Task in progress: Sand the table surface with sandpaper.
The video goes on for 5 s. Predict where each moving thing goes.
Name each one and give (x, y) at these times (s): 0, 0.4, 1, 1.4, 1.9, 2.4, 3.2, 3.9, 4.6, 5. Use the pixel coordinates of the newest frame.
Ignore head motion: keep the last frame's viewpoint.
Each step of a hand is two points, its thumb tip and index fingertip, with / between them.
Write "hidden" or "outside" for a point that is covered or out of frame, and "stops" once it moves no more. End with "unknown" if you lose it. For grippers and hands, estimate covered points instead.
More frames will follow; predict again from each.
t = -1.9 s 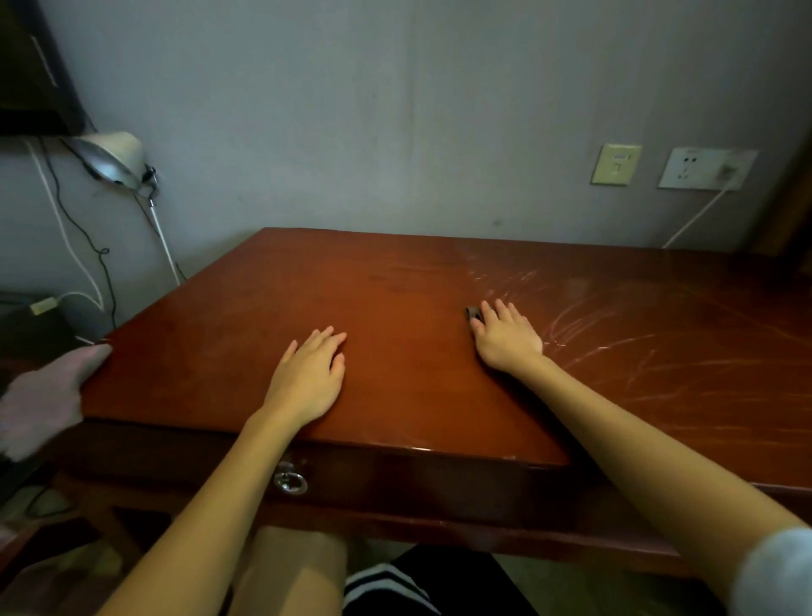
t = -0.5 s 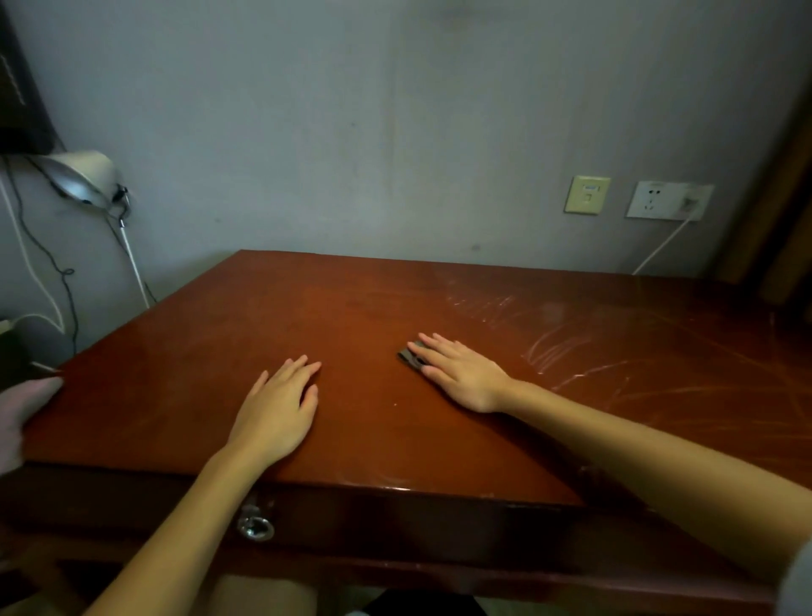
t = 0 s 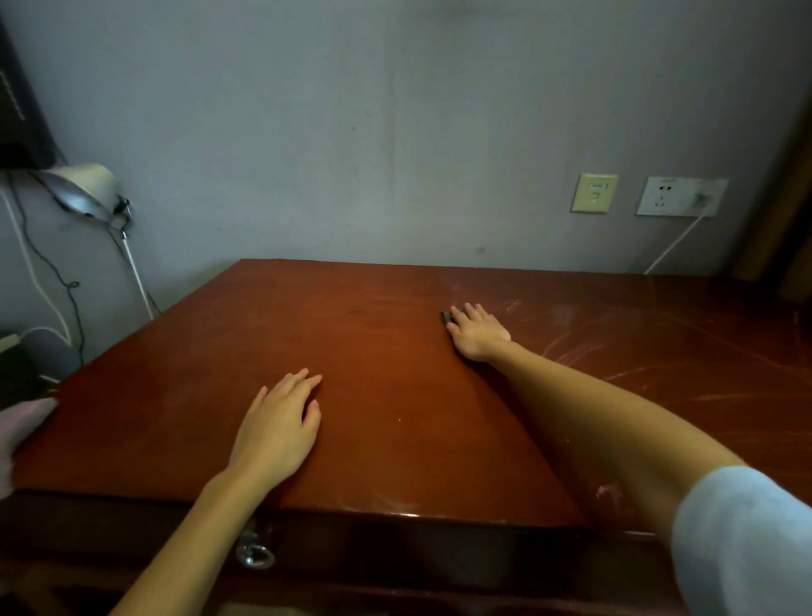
folded gray sandpaper: (449, 318) (454, 345) (449, 303) (452, 321) (453, 295) (459, 306) (446, 306) (420, 300) (420, 277) (461, 287)
left hand: (317, 391)/(321, 361) (361, 361)/(361, 335) (392, 337)/(387, 312) (431, 314)/(425, 294) (415, 307)/(403, 286) (398, 307)/(389, 287) stops
right hand: (447, 322)/(453, 306) (462, 351)/(448, 328) (449, 308)/(448, 294) (461, 328)/(442, 313) (449, 300)/(449, 286) (469, 307)/(453, 299) (451, 312)/(440, 298) (423, 308)/(414, 290) (420, 281)/(417, 272) (465, 291)/(460, 277)

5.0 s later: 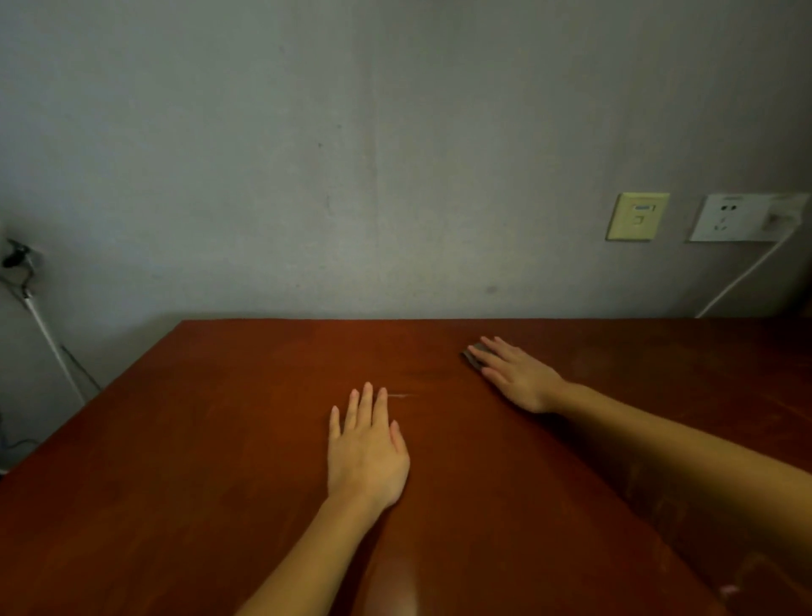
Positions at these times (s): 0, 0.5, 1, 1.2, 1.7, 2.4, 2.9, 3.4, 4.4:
folded gray sandpaper: (476, 357) (425, 324) (484, 334) (459, 317) (421, 383) (533, 333) (490, 363) (526, 315) (499, 316)
left hand: (395, 412)/(381, 377) (395, 412)/(382, 375) (396, 410)/(381, 374) (395, 409)/(380, 373) (395, 411)/(383, 376) (466, 388)/(450, 355) stops
right hand: (482, 366)/(472, 342) (423, 332)/(421, 316) (488, 341)/(480, 323) (455, 323)/(459, 308) (425, 401)/(409, 371) (527, 341)/(529, 322) (495, 377)/(483, 351) (522, 320)/(525, 308) (494, 324)/(496, 309)

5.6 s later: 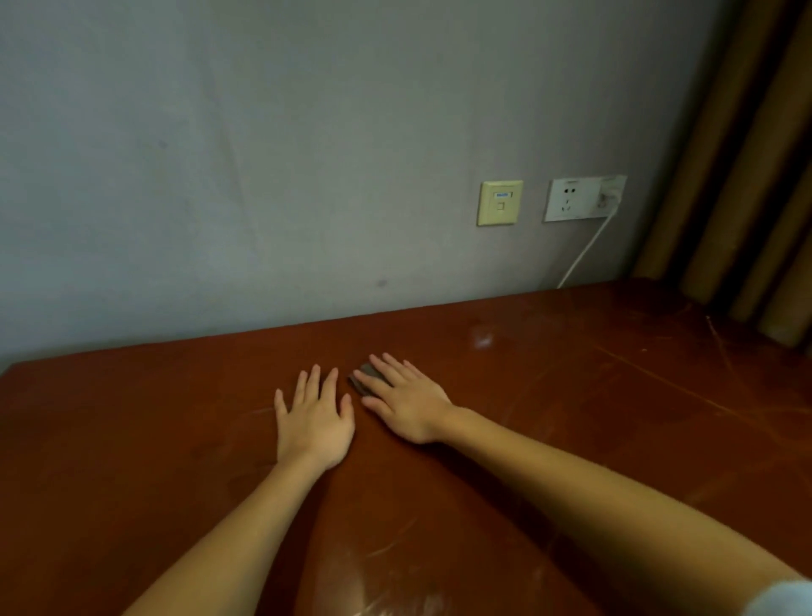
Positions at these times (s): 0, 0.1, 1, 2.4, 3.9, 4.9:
folded gray sandpaper: (365, 377) (387, 387) (408, 412) (468, 382) (506, 526) (595, 556)
left hand: (346, 388)/(332, 362) (346, 389)/(332, 362) (338, 396)/(333, 365) (360, 484)/(338, 434) (355, 525)/(350, 465) outside/(336, 539)
right hand: (363, 395)/(356, 367) (387, 403)/(376, 375) (409, 428)/(394, 396) (449, 397)/(459, 369) (518, 553)/(492, 494) (606, 585)/(576, 519)

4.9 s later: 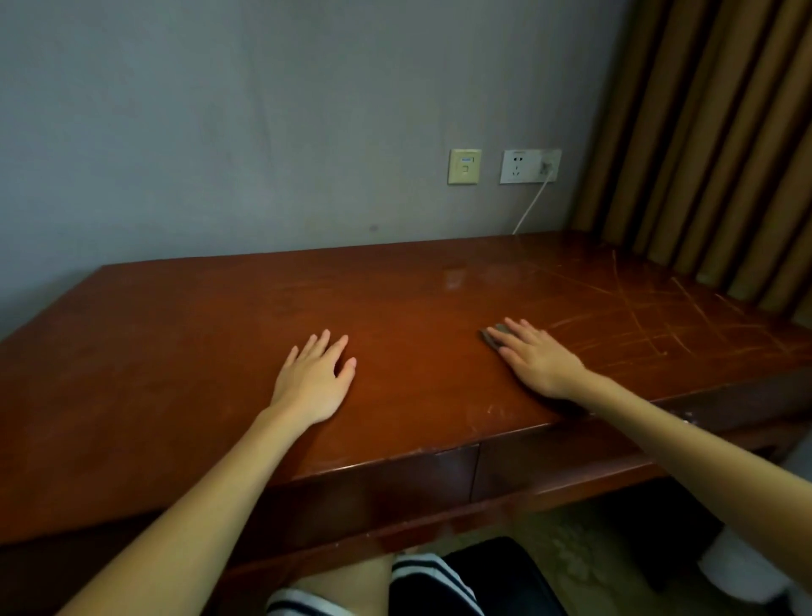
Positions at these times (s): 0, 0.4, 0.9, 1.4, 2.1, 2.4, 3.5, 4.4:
folded gray sandpaper: (496, 337) (414, 336) (512, 375) (437, 354) (528, 349) (368, 401) (515, 370) (561, 378)
left hand: (354, 354)/(346, 329) (355, 353)/(347, 329) (355, 355)/(347, 330) (355, 353)/(347, 329) (353, 355)/(344, 330) (352, 355)/(346, 333) (472, 320)/(469, 294) (473, 323)/(465, 303)
right hand: (498, 344)/(488, 324) (407, 347)/(407, 323) (516, 385)/(502, 354) (434, 365)/(426, 337) (522, 356)/(523, 330) (362, 416)/(356, 376) (521, 385)/(493, 356) (572, 396)/(552, 358)

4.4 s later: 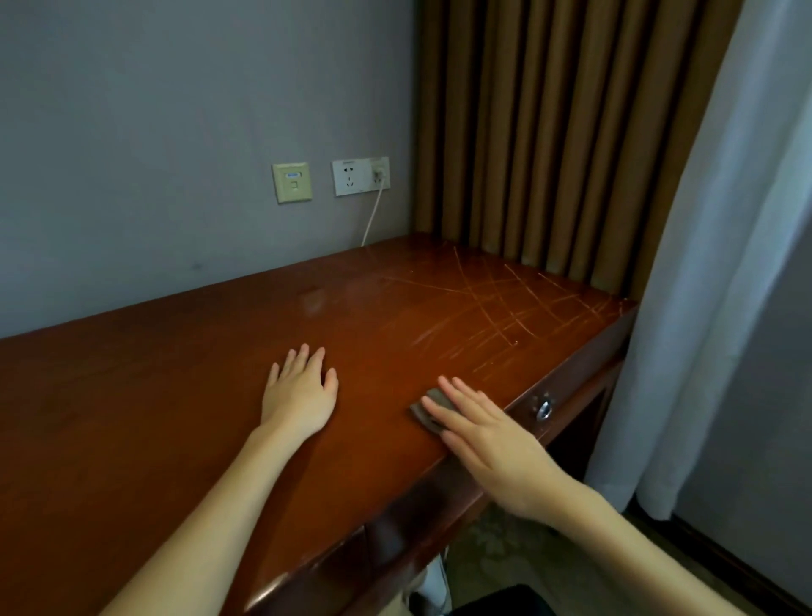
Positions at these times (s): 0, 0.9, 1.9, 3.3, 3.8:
folded gray sandpaper: (433, 410) (477, 360) (417, 312) (427, 304) (365, 332)
right hand: (447, 431)/(420, 386) (478, 371)/(462, 345) (409, 316)/(407, 303) (423, 308)/(419, 296) (366, 346)/(353, 327)

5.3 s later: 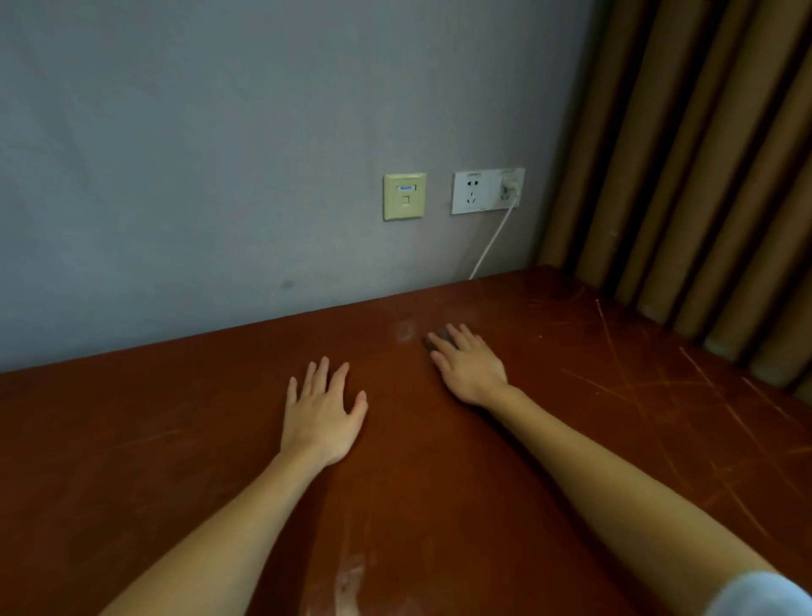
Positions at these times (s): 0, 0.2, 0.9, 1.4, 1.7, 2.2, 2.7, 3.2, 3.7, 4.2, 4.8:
folded gray sandpaper: (441, 340) (433, 378) (403, 338) (443, 306) (381, 318) (428, 300) (347, 317) (409, 286) (413, 323) (455, 281) (483, 290)
left hand: (364, 386)/(346, 355) (363, 385)/(345, 355) (365, 376)/(350, 345) (364, 375)/(349, 344) (365, 372)/(350, 342) (364, 371)/(348, 340) (365, 368)/(349, 339) (365, 358)/(348, 330) (364, 356)/(349, 331) (412, 337)/(389, 314) (413, 335)/(390, 313)
right hand: (433, 351)/(430, 332) (436, 393)/(418, 368) (404, 350)/(395, 329) (437, 310)/(437, 297) (381, 328)/(373, 311) (428, 303)/(422, 292) (349, 327)/(337, 314) (390, 291)/(404, 284) (413, 340)/(398, 321) (443, 285)/(445, 275) (483, 297)/(473, 285)

